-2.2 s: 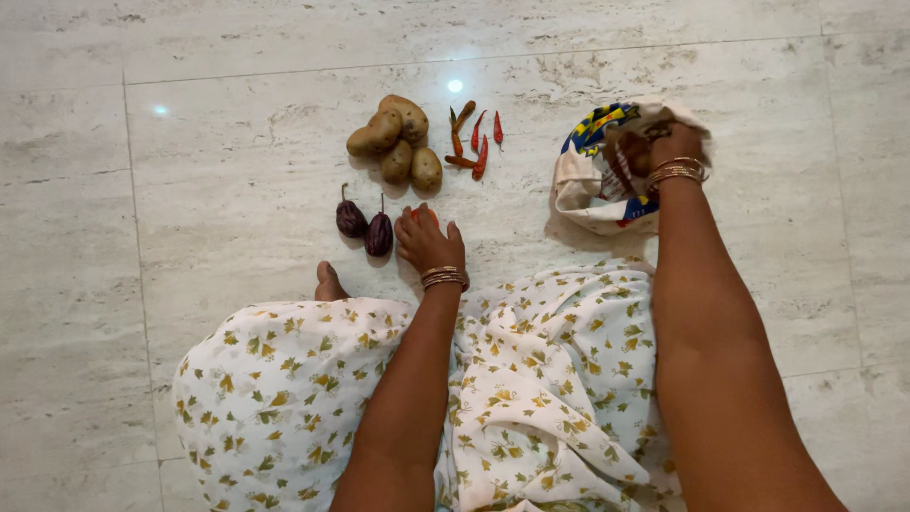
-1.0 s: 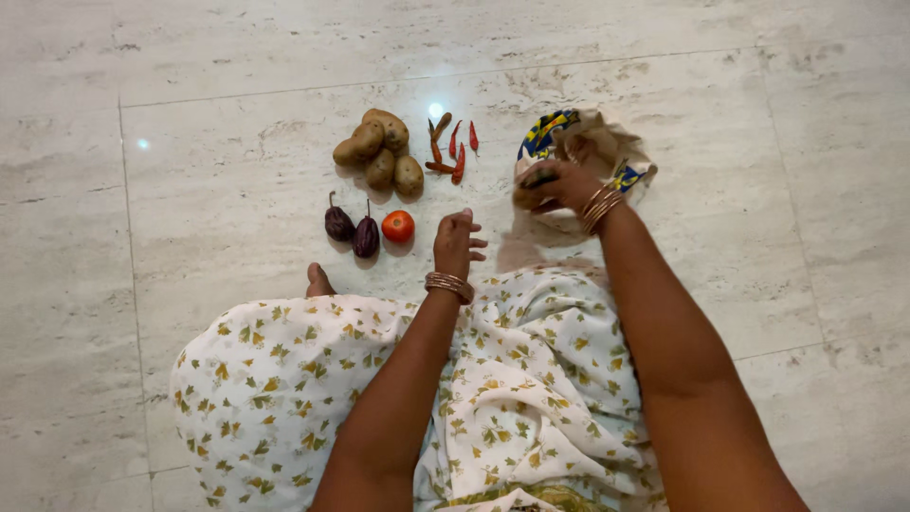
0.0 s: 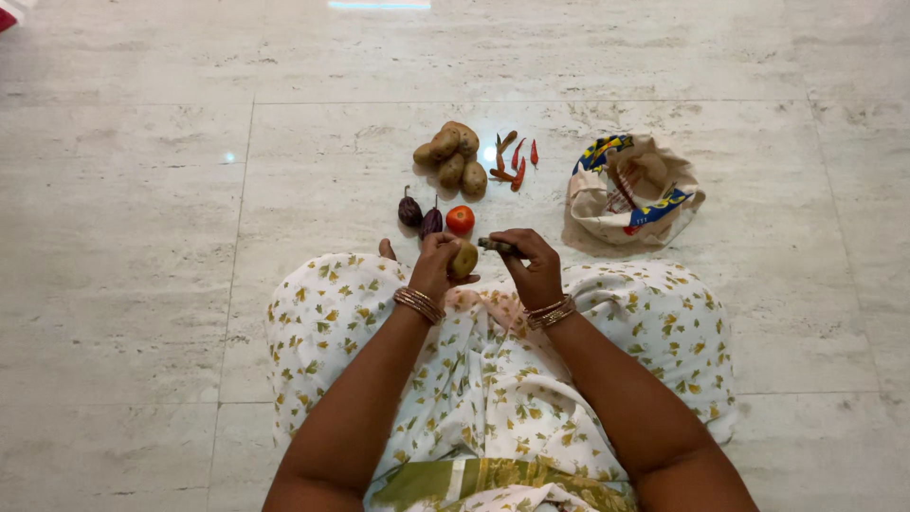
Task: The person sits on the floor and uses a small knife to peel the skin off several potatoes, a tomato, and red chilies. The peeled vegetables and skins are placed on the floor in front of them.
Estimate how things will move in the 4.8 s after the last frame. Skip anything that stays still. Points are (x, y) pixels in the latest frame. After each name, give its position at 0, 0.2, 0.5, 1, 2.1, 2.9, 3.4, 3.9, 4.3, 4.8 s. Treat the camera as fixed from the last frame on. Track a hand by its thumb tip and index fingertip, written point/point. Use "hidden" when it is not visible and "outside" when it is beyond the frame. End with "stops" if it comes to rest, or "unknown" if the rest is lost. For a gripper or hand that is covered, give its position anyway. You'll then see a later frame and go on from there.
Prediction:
small dark greenish elongated vegetable: (499, 246) (469, 257) (485, 257) (483, 254) (488, 251) stops
left hand: (455, 242)/(454, 237) (453, 238)/(450, 236) (460, 240)/(456, 239) (458, 239)/(453, 235) (458, 242)/(451, 232) (462, 243)/(458, 237) (462, 241)/(461, 240) (479, 252)/(464, 243) (482, 258)/(463, 244) (481, 264)/(470, 243)
right hand: (502, 251)/(495, 236) (480, 268)/(470, 253) (490, 260)/(479, 247) (483, 260)/(477, 246) (486, 256)/(479, 245) stops

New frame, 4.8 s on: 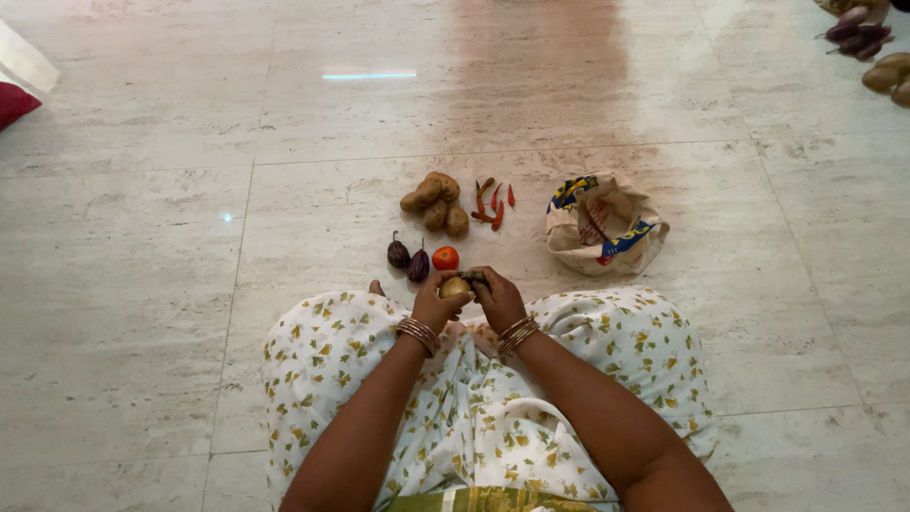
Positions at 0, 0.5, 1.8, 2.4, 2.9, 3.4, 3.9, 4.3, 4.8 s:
small round yellow-brown potato: (454, 289) (453, 290) (455, 293) (447, 289) (444, 288) (444, 290) (439, 289) stops
left hand: (468, 295)/(457, 276) (466, 292)/(453, 280) (458, 281)/(450, 277) (452, 281)/(443, 274) (443, 278)/(436, 274) (438, 274)/(435, 276) (443, 274)/(434, 277) (447, 277)/(434, 277) (447, 283)/(432, 276)
right hand: (475, 282)/(468, 275) (474, 283)/(469, 275) (469, 285)/(462, 278) (470, 284)/(464, 277) (469, 285)/(461, 280) (466, 287)/(459, 281) (465, 290)/(459, 283) (464, 292)/(457, 285) (464, 298)/(457, 290)

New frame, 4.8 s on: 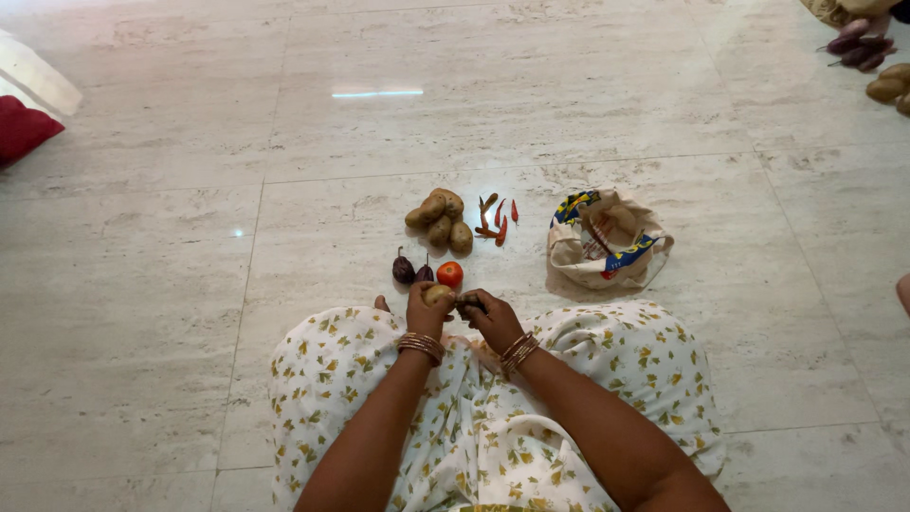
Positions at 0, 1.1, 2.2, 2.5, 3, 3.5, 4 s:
small round yellow-brown potato: (438, 296) (445, 298) (451, 298) (451, 297) (452, 297) (458, 300) (457, 303)
left hand: (452, 292)/(437, 286) (461, 295)/(447, 291) (468, 302)/(452, 289) (470, 301)/(447, 286) (466, 300)/(451, 284) (474, 310)/(452, 284) (474, 316)/(454, 290)

